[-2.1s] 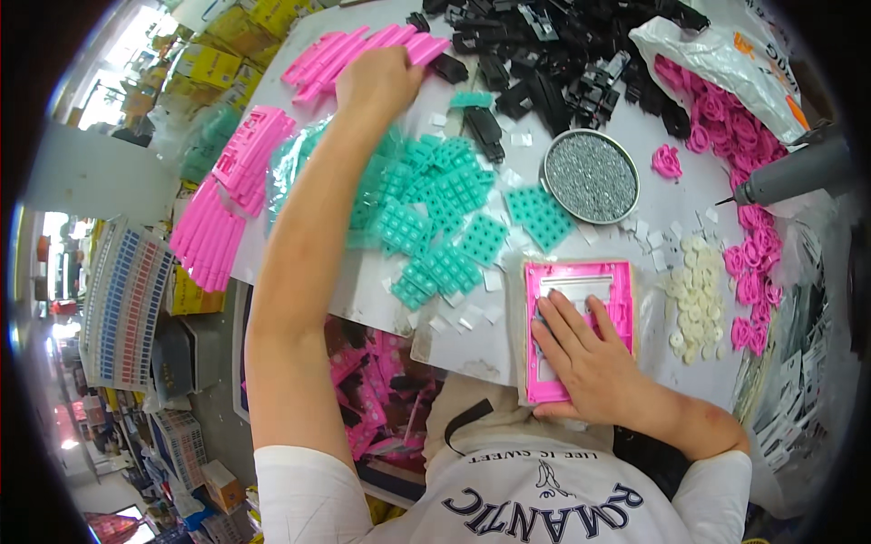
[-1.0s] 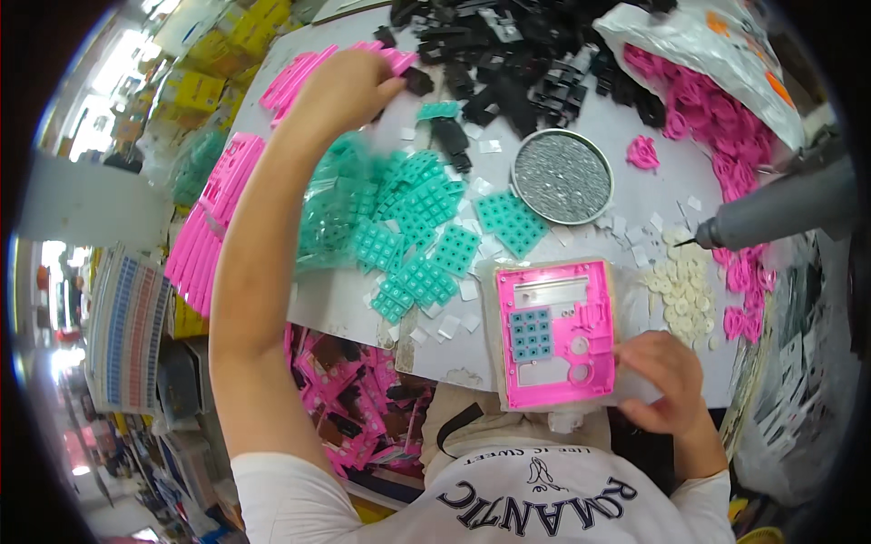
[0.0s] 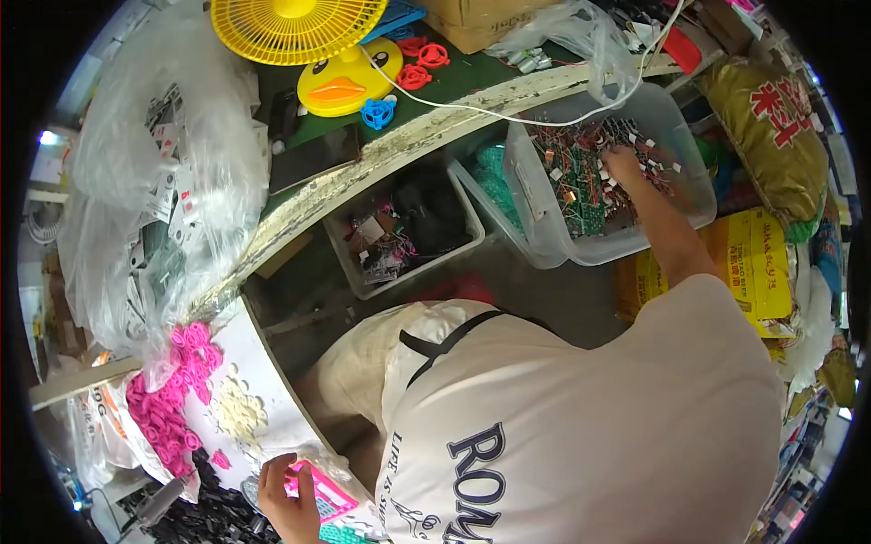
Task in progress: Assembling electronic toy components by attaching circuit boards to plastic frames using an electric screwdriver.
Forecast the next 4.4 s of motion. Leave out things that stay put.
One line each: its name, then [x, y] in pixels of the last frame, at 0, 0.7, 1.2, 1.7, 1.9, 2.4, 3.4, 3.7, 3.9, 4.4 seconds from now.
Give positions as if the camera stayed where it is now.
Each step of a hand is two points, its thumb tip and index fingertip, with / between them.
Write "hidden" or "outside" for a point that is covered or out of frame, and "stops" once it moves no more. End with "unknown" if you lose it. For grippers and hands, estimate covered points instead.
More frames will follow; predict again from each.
stack of green wired circuit boards: [592, 177] [591, 183] [593, 182] [604, 185] [611, 187] [687, 186] outside outside stops
left hand: [304, 466]/[294, 459] [316, 465]/[307, 458] [325, 459]/[317, 450] [331, 455]/[321, 446] [340, 454]/[328, 444] [431, 379]/[422, 363] outside outside outside outside
right hand: [599, 156]/[602, 162] [578, 163]/[574, 173] [564, 178]/[570, 183] [621, 167]/[617, 170] [637, 170]/[628, 169] [716, 190]/[699, 173] [281, 531]/[238, 518] [285, 540]/[256, 533] [277, 541]/[257, 532] outside

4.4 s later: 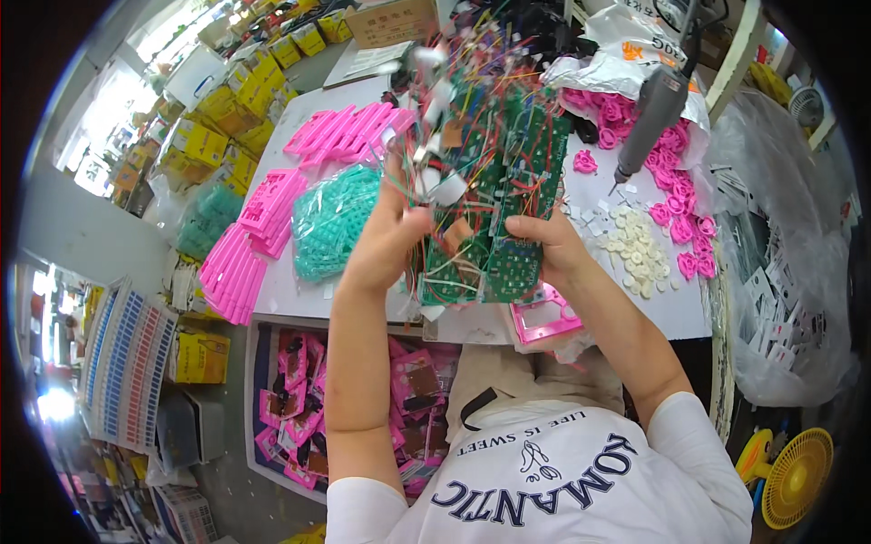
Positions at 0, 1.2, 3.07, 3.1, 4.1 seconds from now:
stack of green wired circuit boards: [490, 188] [414, 201] [431, 163] [432, 162] [439, 164]
left hand: [423, 199]/[422, 170] [358, 248]/[366, 228] [415, 182]/[408, 184] [415, 182]/[408, 184] [431, 180]/[422, 180]
right hand: [510, 222]/[498, 188] [533, 168]/[515, 173] [420, 124]/[421, 96] [419, 124]/[420, 96] [463, 139]/[433, 113]

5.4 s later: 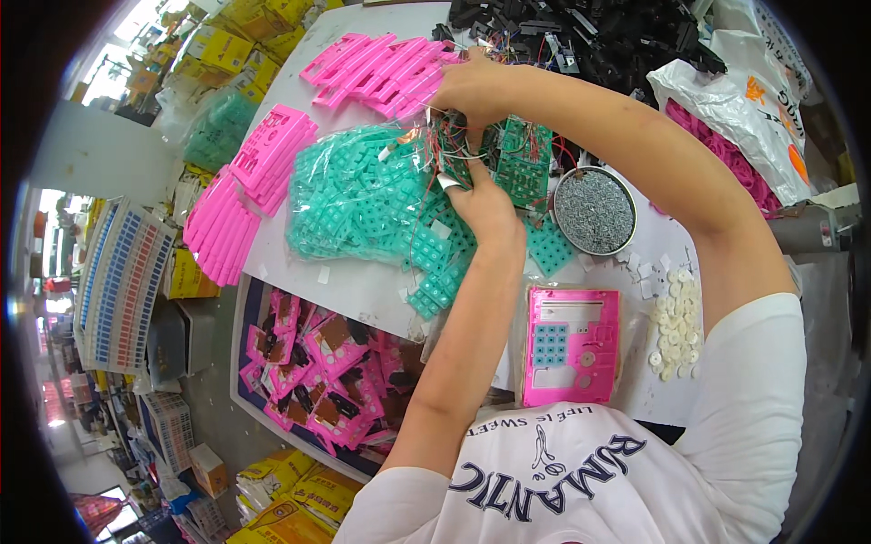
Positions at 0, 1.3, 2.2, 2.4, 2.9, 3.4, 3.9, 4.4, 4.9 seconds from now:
stack of green wired circuit boards: [493, 156] [505, 154] [491, 137] [495, 134] [498, 116] [484, 142] [492, 147] stops
brown-backed circuit board with wires: hidden hidden hidden hidden hidden hidden [520, 141] [524, 142] [534, 256]
left hand: [472, 156]/[454, 151] [486, 155]/[471, 148] [512, 176]/[474, 155] [509, 170]/[483, 154] [491, 132]/[492, 129] [509, 178]/[512, 169] [525, 216]/[531, 213] [489, 184]/[480, 175] [515, 279]/[513, 255]
right hand: [481, 148]/[434, 120] [500, 141]/[481, 122] [518, 163]/[500, 99] [519, 158]/[500, 97] [504, 148]/[493, 84] [511, 139]/[507, 95] [531, 144]/[539, 117] [547, 133]/[549, 113] [609, 244]/[630, 188]

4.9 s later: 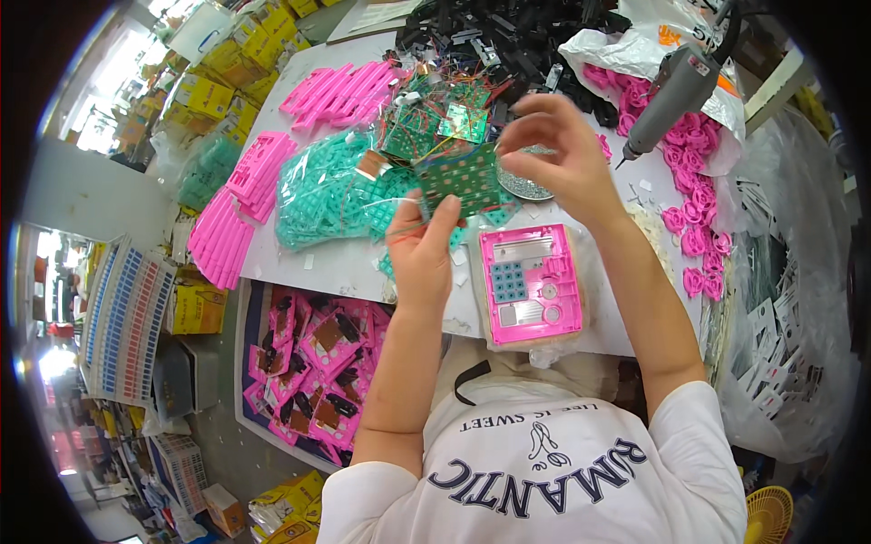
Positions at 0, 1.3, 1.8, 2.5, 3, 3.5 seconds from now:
brown-backed circuit board with wires: [459, 180] [429, 242] [439, 257] [473, 256] [540, 390] [528, 279]
left hand: [447, 199]/[442, 182] [436, 260]/[435, 234] [442, 271]/[446, 249] [468, 269]/[481, 240] [528, 401]/[538, 379] [516, 370]/[514, 315]
right hand: [512, 151]/[519, 109] [475, 271]/[467, 246] [549, 212]/[539, 197] [603, 248]/[554, 258] [669, 418]/[655, 321] [537, 279]/[526, 261]

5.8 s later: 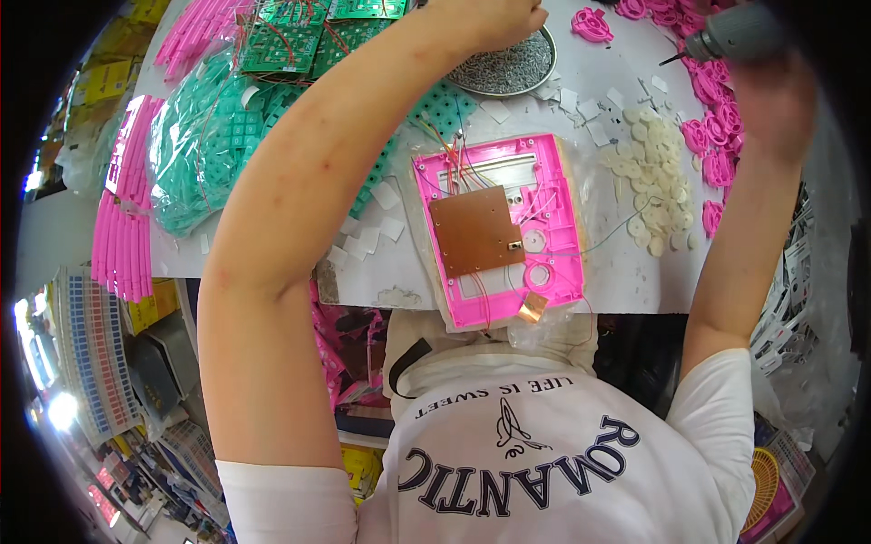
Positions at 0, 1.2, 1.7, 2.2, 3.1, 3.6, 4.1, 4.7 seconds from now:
gray electric screwdriver: hidden [753, 297] [747, 300] [708, 159] [738, 219] [732, 185] [704, 164] [749, 244]
left hand: [533, 19]/[511, 16] [501, 290]/[496, 281] [502, 287]/[493, 280] [483, 277]/[459, 293] [499, 258]/[486, 254] [495, 272]/[493, 260] [474, 263]/[474, 258] [490, 249]/[493, 243]

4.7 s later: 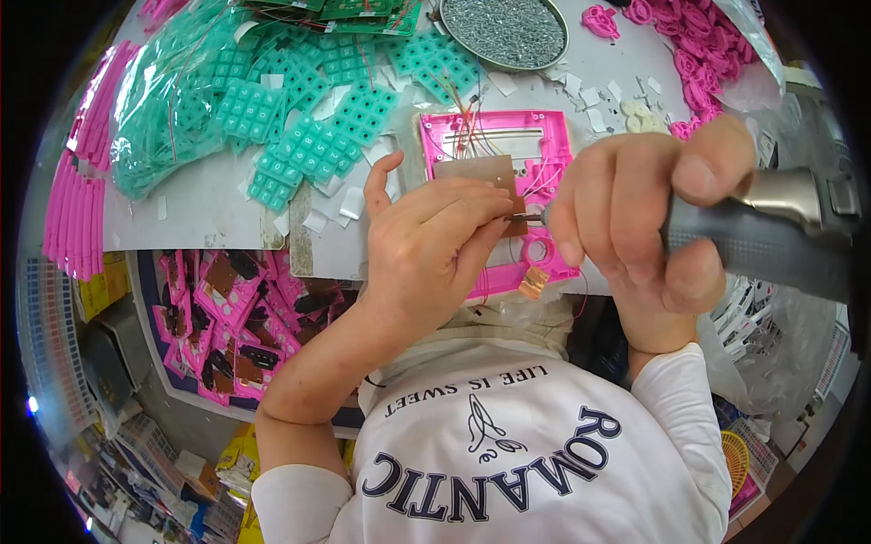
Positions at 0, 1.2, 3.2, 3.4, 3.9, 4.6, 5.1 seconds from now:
gray electric screwdriver: [742, 231] [704, 246] [652, 115] [638, 99] [642, 123] [627, 105] [636, 109]
left hand: [492, 220]/[498, 213] [501, 61]/[478, 58] [485, 280]/[469, 253] [456, 245]/[444, 216] [436, 208]/[417, 181] stops
right hand: [706, 279]/[687, 133] [552, 284]/[564, 198] [443, 156]/[456, 107] [431, 151]/[435, 99] [444, 161]/[435, 100] [422, 155]/[428, 112] [440, 136]/[435, 69]

